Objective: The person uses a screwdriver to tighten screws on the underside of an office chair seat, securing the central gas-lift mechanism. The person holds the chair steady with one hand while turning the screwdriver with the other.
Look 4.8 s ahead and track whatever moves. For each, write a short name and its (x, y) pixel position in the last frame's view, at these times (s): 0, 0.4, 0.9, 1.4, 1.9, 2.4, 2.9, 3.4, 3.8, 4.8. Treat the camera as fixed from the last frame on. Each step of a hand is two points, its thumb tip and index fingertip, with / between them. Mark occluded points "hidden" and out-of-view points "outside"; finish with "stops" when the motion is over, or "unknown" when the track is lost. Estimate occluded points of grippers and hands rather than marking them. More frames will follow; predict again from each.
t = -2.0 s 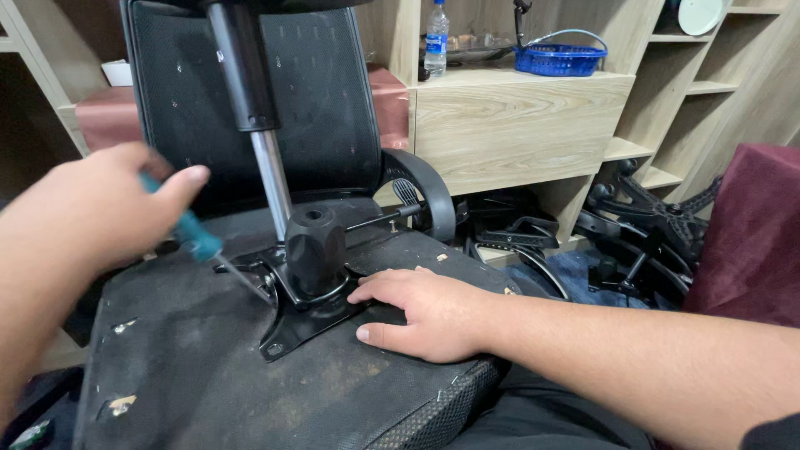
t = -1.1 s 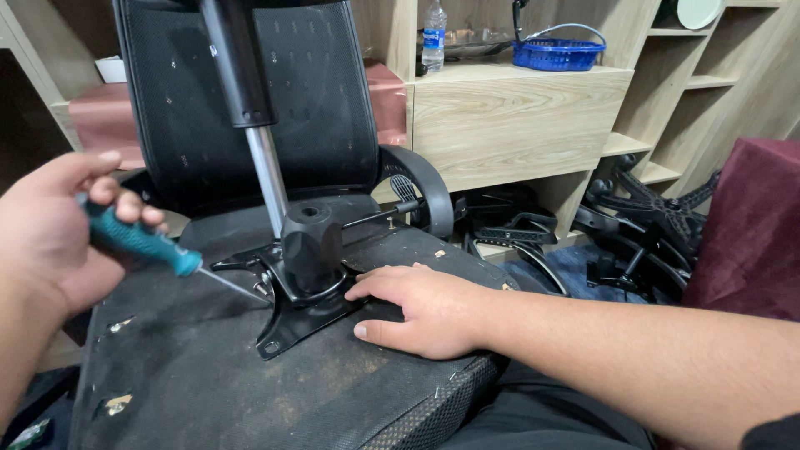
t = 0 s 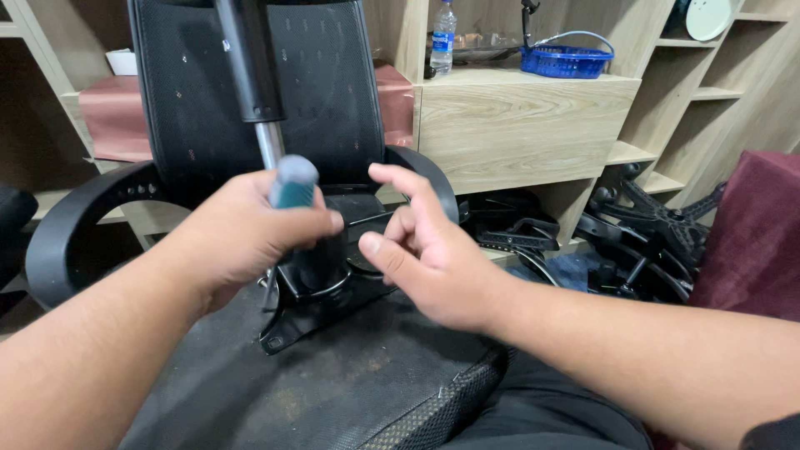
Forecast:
teal and grey screwdriver: (291, 194) (355, 217) (368, 172) (479, 27) (371, 151) (405, 137) (394, 105) (404, 116) (383, 140) (393, 147)
left hand: (335, 224)/(322, 220) (357, 261)/(350, 196) (360, 218)/(354, 141) (294, 273)/(282, 264) (331, 266)/(295, 251) (328, 267)/(295, 256) (329, 266)/(287, 245) (330, 270)/(293, 250) (343, 233)/(330, 175) (332, 231)/(341, 172)
right hand: (368, 251)/(373, 176) (364, 248)/(349, 189) (412, 128)/(407, 117) outside/(568, 8) (421, 111)/(413, 97) (466, 61)/(451, 55) (486, 32)/(470, 52) (467, 43)/(462, 58) (438, 100)/(420, 62) (434, 89)/(427, 95)

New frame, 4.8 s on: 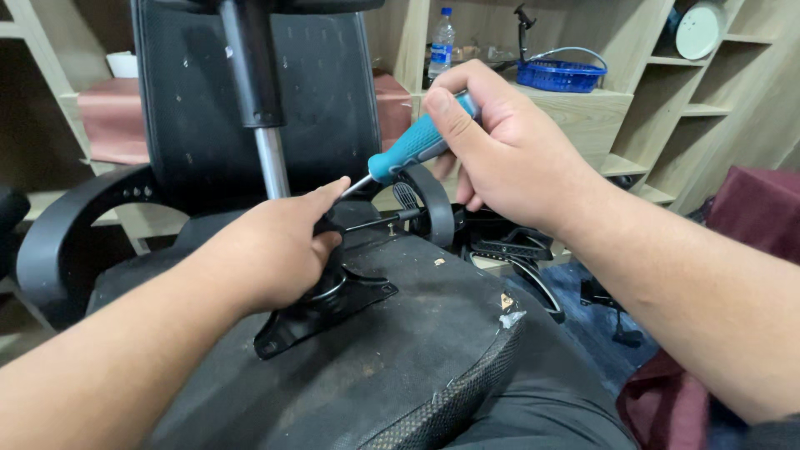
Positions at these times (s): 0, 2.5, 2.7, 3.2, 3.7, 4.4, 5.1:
right hand: (432, 107)/(426, 113) (433, 113)/(423, 122) (437, 136)/(413, 94) (432, 130)/(407, 99) (433, 141)/(406, 99) (422, 117)/(413, 130) (445, 150)/(416, 96)

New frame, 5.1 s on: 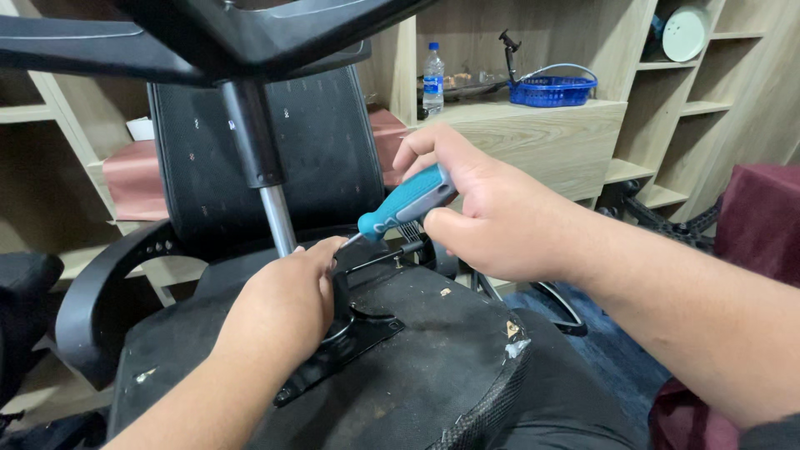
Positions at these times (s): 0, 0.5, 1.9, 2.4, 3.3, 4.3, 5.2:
right hand: (431, 211)/(400, 163) (414, 213)/(398, 169) (414, 189)/(403, 201) (405, 187)/(401, 177) (398, 201)/(388, 182) (415, 209)/(396, 183) (422, 206)/(392, 183)

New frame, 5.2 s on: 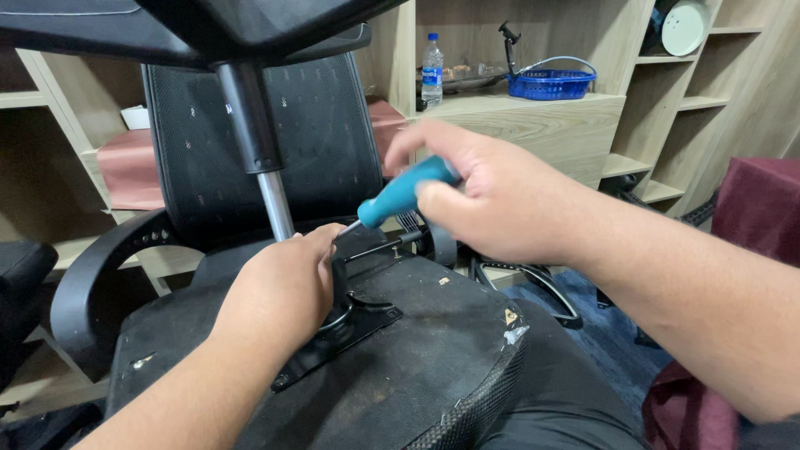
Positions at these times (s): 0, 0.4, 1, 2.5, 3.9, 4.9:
left hand: (319, 260)/(340, 238) (321, 254)/(337, 239) (320, 258)/(331, 239) (318, 259)/(342, 227) (316, 258)/(332, 221) (324, 248)/(346, 239)
right hand: (421, 192)/(391, 170) (419, 173)/(403, 183) (422, 203)/(388, 166) (423, 194)/(396, 147) (416, 192)/(393, 156) (407, 195)/(388, 150)

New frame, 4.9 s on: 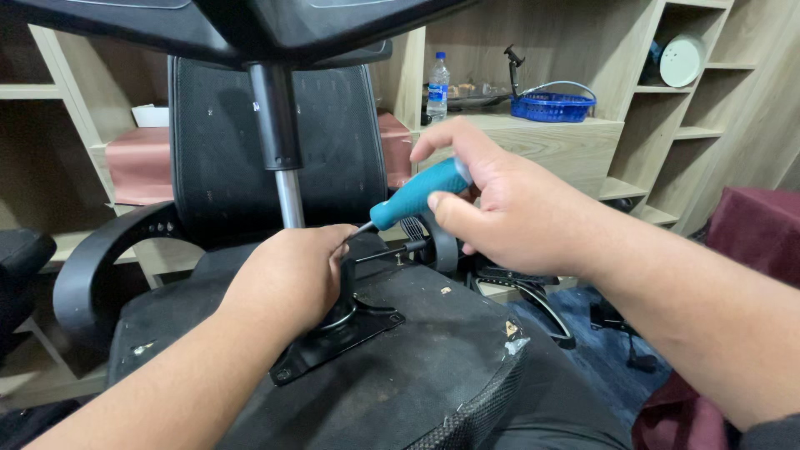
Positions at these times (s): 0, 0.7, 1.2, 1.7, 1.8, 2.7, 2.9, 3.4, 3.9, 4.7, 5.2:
left hand: (337, 249)/(358, 242) (345, 246)/(361, 243) (354, 246)/(359, 245) (359, 244)/(353, 257) (358, 244)/(357, 252) (348, 247)/(355, 253) stops
right hand: (426, 201)/(410, 158) (423, 213)/(410, 167) (439, 208)/(409, 168) (435, 195)/(419, 191) (424, 195)/(406, 158) (434, 204)/(416, 170) (434, 168)/(421, 184) (436, 195)/(424, 171) (431, 202)/(419, 159) (433, 177)/(423, 186) (426, 169)/(422, 187)

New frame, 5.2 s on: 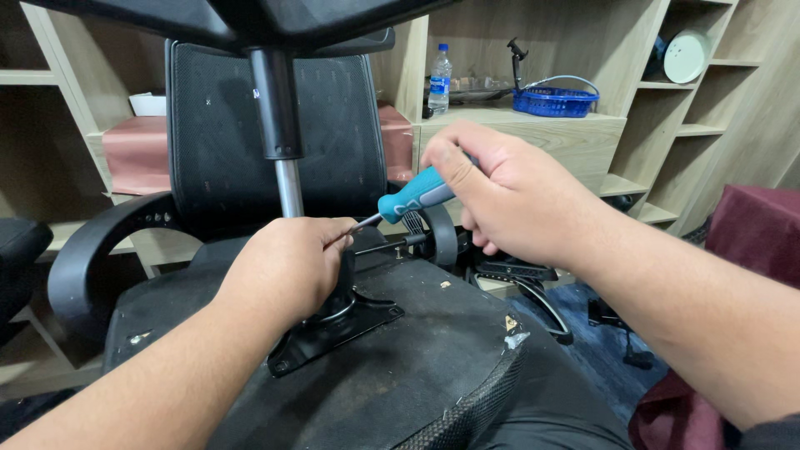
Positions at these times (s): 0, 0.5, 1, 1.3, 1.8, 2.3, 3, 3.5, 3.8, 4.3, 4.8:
right hand: (432, 157)/(427, 176) (435, 169)/(425, 174) (440, 168)/(431, 172) (440, 203)/(422, 153) (443, 190)/(426, 151) (437, 190)/(422, 159) (439, 188)/(412, 162) (445, 204)/(417, 159) (443, 177)/(436, 184) (437, 175)/(417, 181) (444, 199)/(419, 158)

